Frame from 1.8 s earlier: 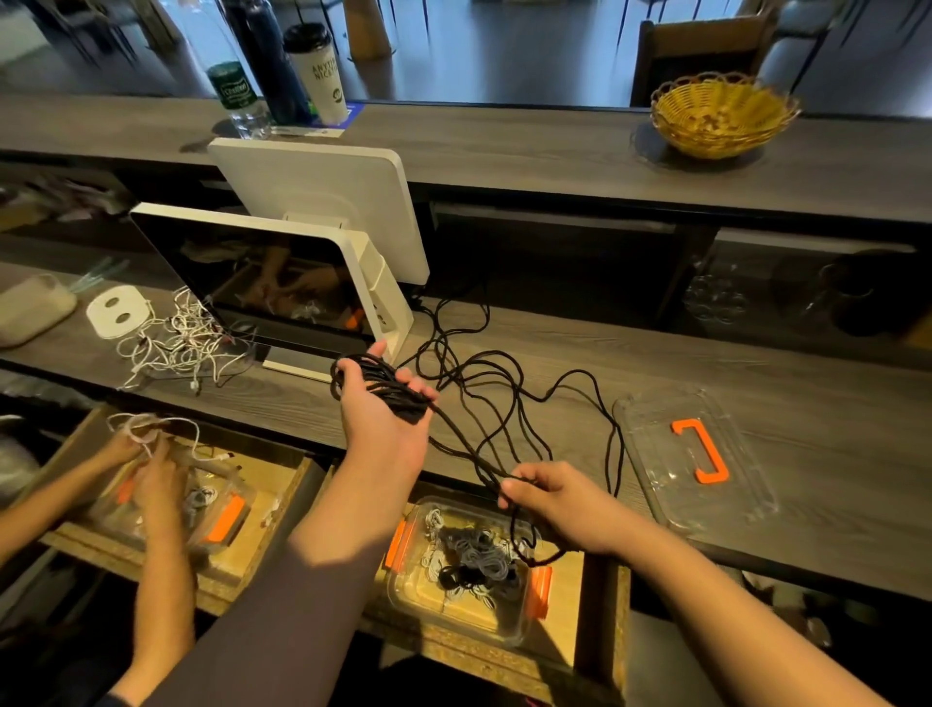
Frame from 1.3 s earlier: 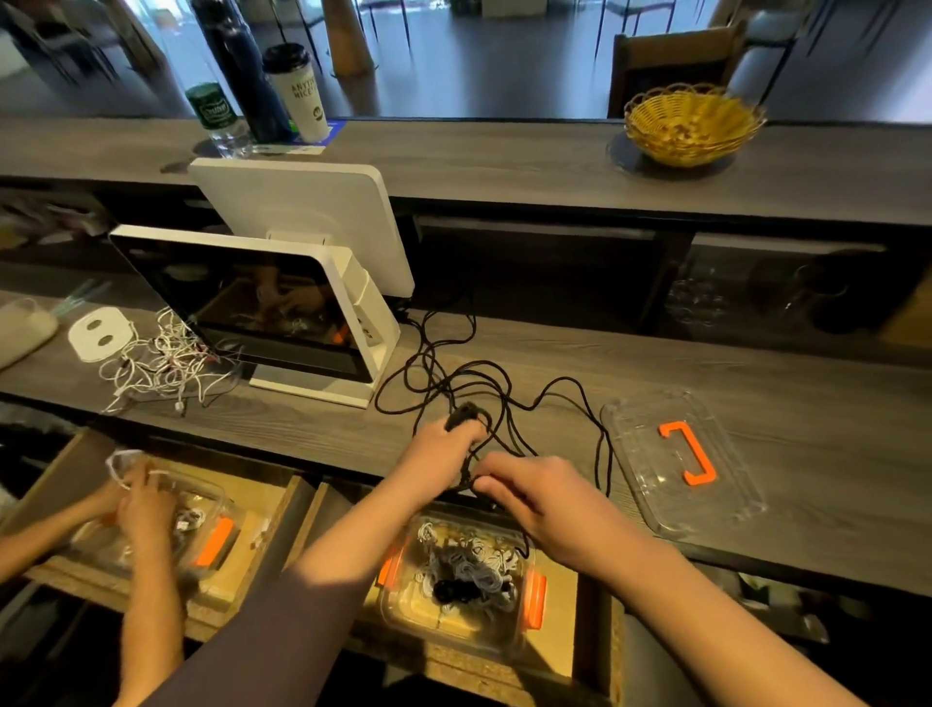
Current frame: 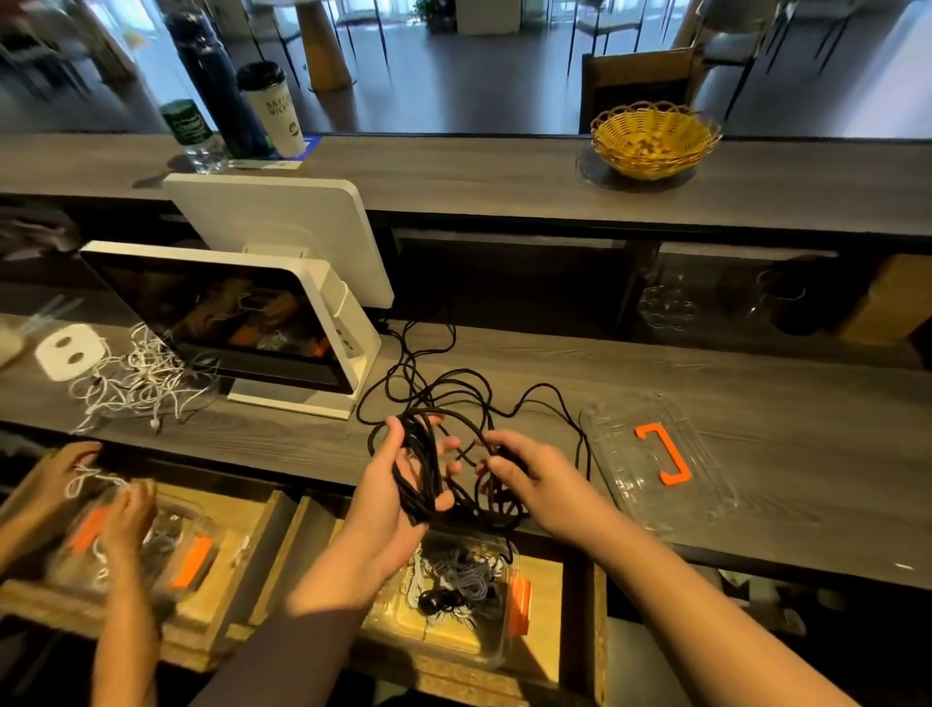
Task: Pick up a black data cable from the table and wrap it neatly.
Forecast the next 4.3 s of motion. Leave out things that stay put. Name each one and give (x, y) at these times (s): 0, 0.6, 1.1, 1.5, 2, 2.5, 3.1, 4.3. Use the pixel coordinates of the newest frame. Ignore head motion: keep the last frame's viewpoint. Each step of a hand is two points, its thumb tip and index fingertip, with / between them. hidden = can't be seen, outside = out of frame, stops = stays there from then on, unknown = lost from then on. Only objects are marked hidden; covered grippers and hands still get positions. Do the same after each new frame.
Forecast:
thick black data cable: (424, 466) (392, 411) (400, 388) (438, 405) (450, 453) (423, 434) (375, 377) (405, 389)
left hand: (400, 415)/(451, 419) (357, 368)/(411, 364) (352, 351)/(410, 346) (464, 382)/(455, 412) (477, 484)/(500, 486) (404, 385)/(456, 397) (351, 338)/(379, 355) (399, 353)/(436, 355)
right hand: (491, 463)/(473, 439) (505, 483)/(489, 468) (453, 465)/(450, 500) (451, 487)/(441, 465) (458, 423)/(465, 396) (478, 424)/(470, 379) (434, 475)/(430, 475) (451, 403)/(437, 437)

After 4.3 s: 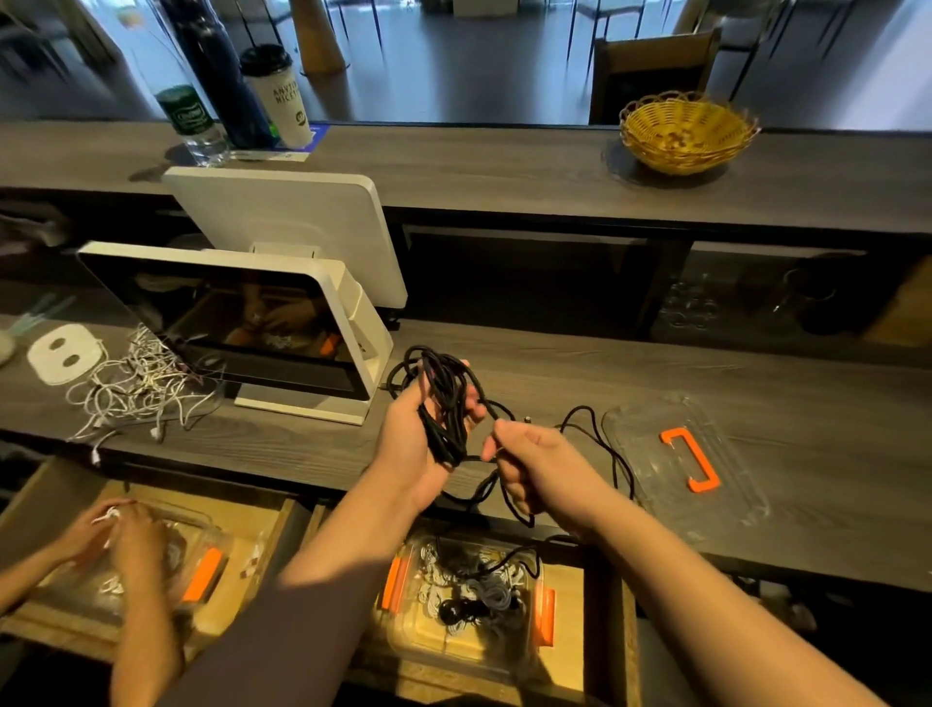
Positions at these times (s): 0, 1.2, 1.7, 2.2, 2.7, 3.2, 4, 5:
thick black data cable: (444, 407) (436, 318) (376, 314) (368, 333) (432, 352) (452, 398) (450, 374) (504, 415)
left hand: (437, 367)/(476, 369) (436, 306)/(445, 316) (374, 252)/(406, 256) (356, 299)/(379, 305) (421, 324)/(432, 335) (453, 367)/(474, 377) (440, 338)/(438, 351) (515, 379)/(545, 387)
right hand: (495, 421)/(481, 459) (463, 302)/(463, 302) (553, 378)/(552, 391) (563, 294)/(560, 286) (475, 303)/(466, 300) (490, 347)/(489, 375) (463, 427)/(484, 435) (508, 430)/(477, 438)

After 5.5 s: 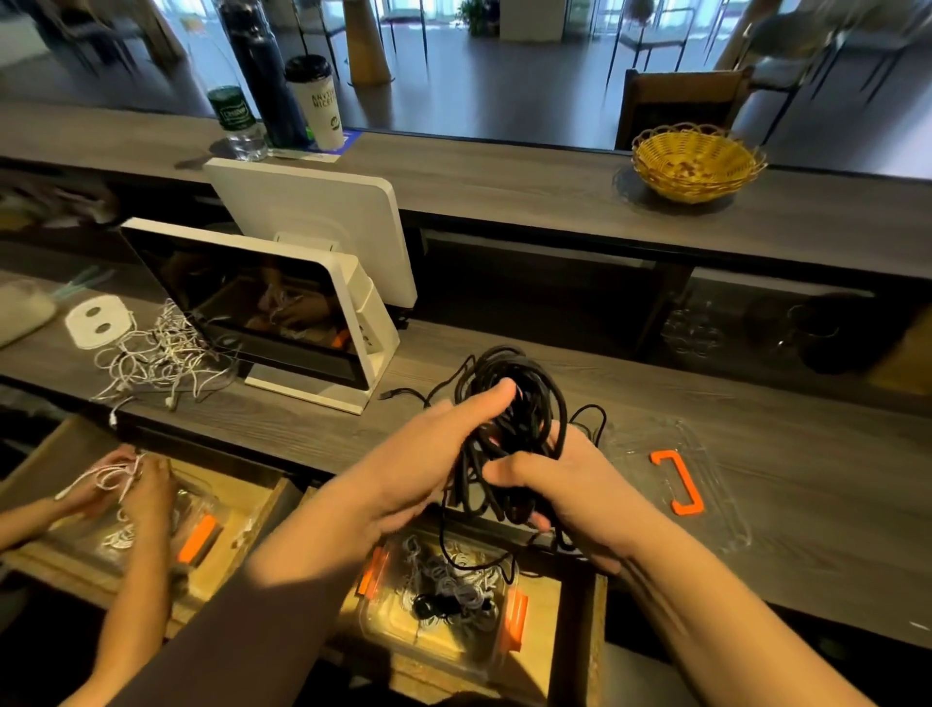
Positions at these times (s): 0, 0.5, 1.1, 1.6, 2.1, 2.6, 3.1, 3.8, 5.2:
thick black data cable: (510, 430) (501, 467) (504, 397) (490, 463) (492, 439) (486, 418) (507, 426) (467, 377) (505, 427)
left hand: (514, 390)/(531, 404) (535, 435)/(519, 413) (453, 351)/(466, 359) (474, 410)/(483, 420) (463, 409)/(477, 410) (458, 366)/(469, 367) (473, 359)/(502, 382) (498, 356)/(493, 363) (509, 416)/(509, 385)
right hand: (474, 472)/(486, 468) (491, 497)/(489, 488) (510, 454)/(498, 474) (506, 457)/(498, 451) (506, 450)/(489, 456) (465, 467)/(474, 490) (522, 443)/(512, 452) (477, 436)/(460, 411) (519, 423)/(511, 405)

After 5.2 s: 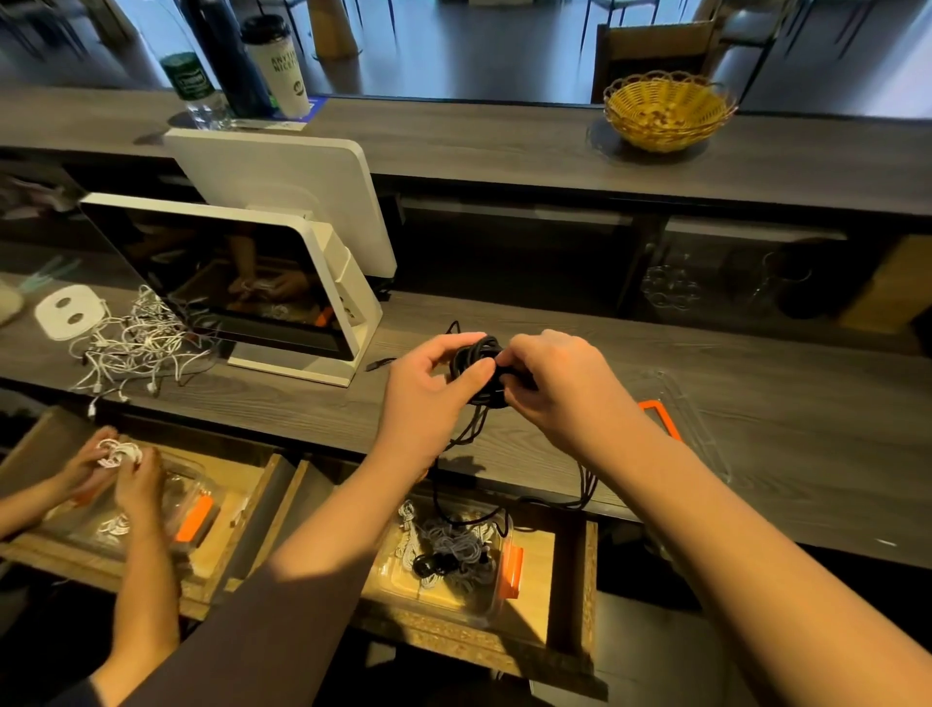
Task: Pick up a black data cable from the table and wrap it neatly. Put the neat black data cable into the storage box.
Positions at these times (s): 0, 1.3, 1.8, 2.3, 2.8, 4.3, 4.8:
thick black data cable: (485, 372) (481, 377) (476, 387) (465, 492) (409, 555) stops
thin black data cable: (478, 430) (478, 430) (478, 430) (478, 430) (478, 430) (452, 352) (448, 293)
left hand: (489, 361)/(487, 330) (467, 364)/(468, 336) (468, 384)/(466, 360) (465, 494)/(460, 476) (413, 565)/(398, 531) (426, 367)/(428, 370) (457, 307)/(447, 319)
right hand: (499, 366)/(490, 351) (465, 379)/(470, 309) (481, 408)/(470, 371) (472, 509)/(472, 482) (430, 564)/(426, 555) (543, 415)/(528, 431) (517, 282)/(503, 293)

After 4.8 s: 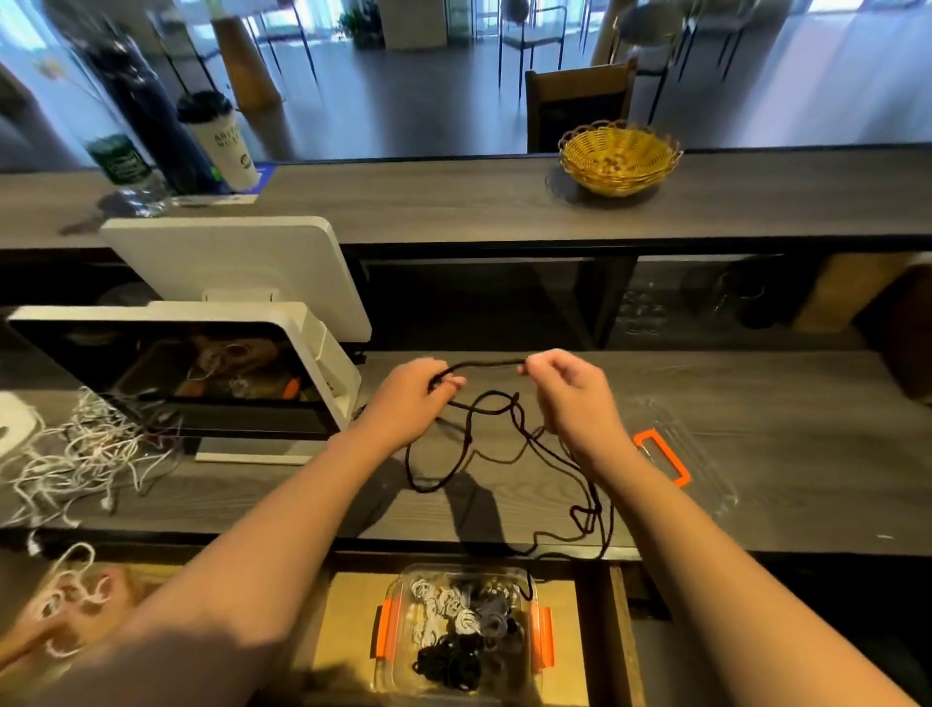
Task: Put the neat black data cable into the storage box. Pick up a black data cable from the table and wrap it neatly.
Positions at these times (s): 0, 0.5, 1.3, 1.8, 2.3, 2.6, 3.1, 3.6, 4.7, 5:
thin black data cable: (502, 415) (495, 424) (463, 422) (481, 416) (481, 382) (474, 396) (470, 402) (469, 434) (510, 413) (529, 392)
left hand: (463, 383)/(454, 396) (391, 423)/(400, 422) (405, 378)/(422, 407) (416, 363)/(417, 385) (452, 432)/(452, 437) (405, 389)/(398, 412) (458, 350)/(442, 377) (386, 339)/(383, 357) (478, 415)/(476, 451) (464, 400)/(448, 438)
right hand: (530, 357)/(516, 369) (619, 356)/(601, 370) (536, 345)/(520, 359) (587, 349)/(595, 344) (543, 290)/(550, 351) (562, 338)/(572, 379) (511, 305)/(509, 348) (607, 316)/(593, 335) (467, 426)/(457, 412) (486, 430)/(478, 448)

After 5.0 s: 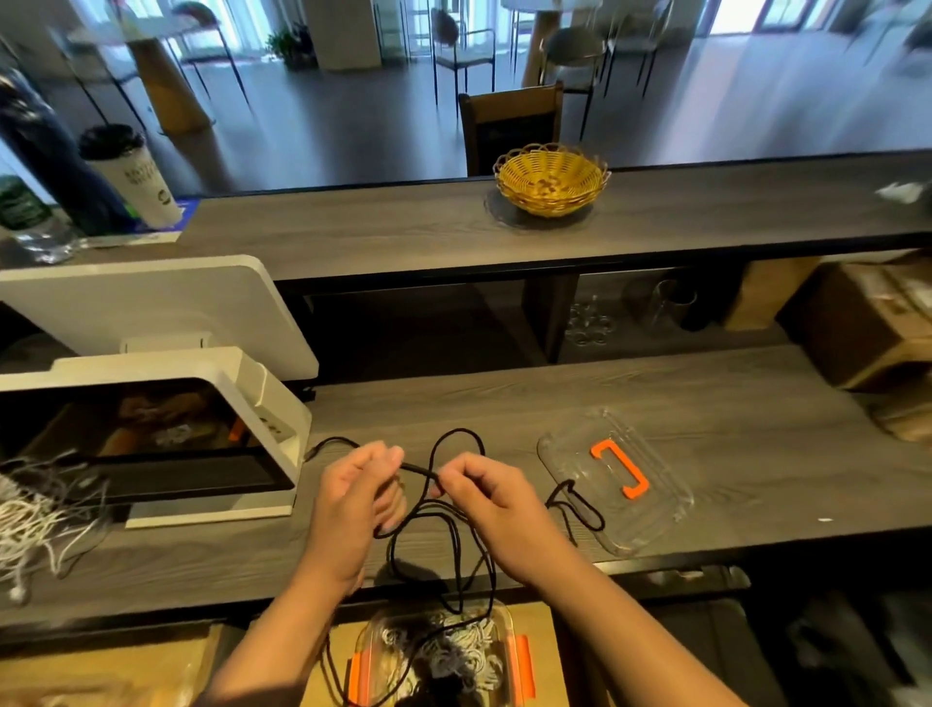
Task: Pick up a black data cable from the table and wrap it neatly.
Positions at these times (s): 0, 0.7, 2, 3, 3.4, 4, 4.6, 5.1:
thin black data cable: (444, 510) (418, 515) (437, 524) (417, 507) (373, 480) (428, 520) (361, 471) (410, 549)
left hand: (411, 450)/(399, 488) (360, 407)/(401, 386) (476, 515)/(478, 542) (446, 491)/(460, 520) (320, 417)/(380, 396) (457, 500)/(458, 548) (308, 416)/(357, 396) (433, 527)/(437, 561)
right hand: (438, 475)/(431, 496) (402, 532)/(413, 550) (425, 493)/(447, 494) (433, 475)/(447, 480) (442, 482)/(440, 484) (419, 489)/(437, 474) (398, 530)/(397, 575) (407, 504)/(423, 496)

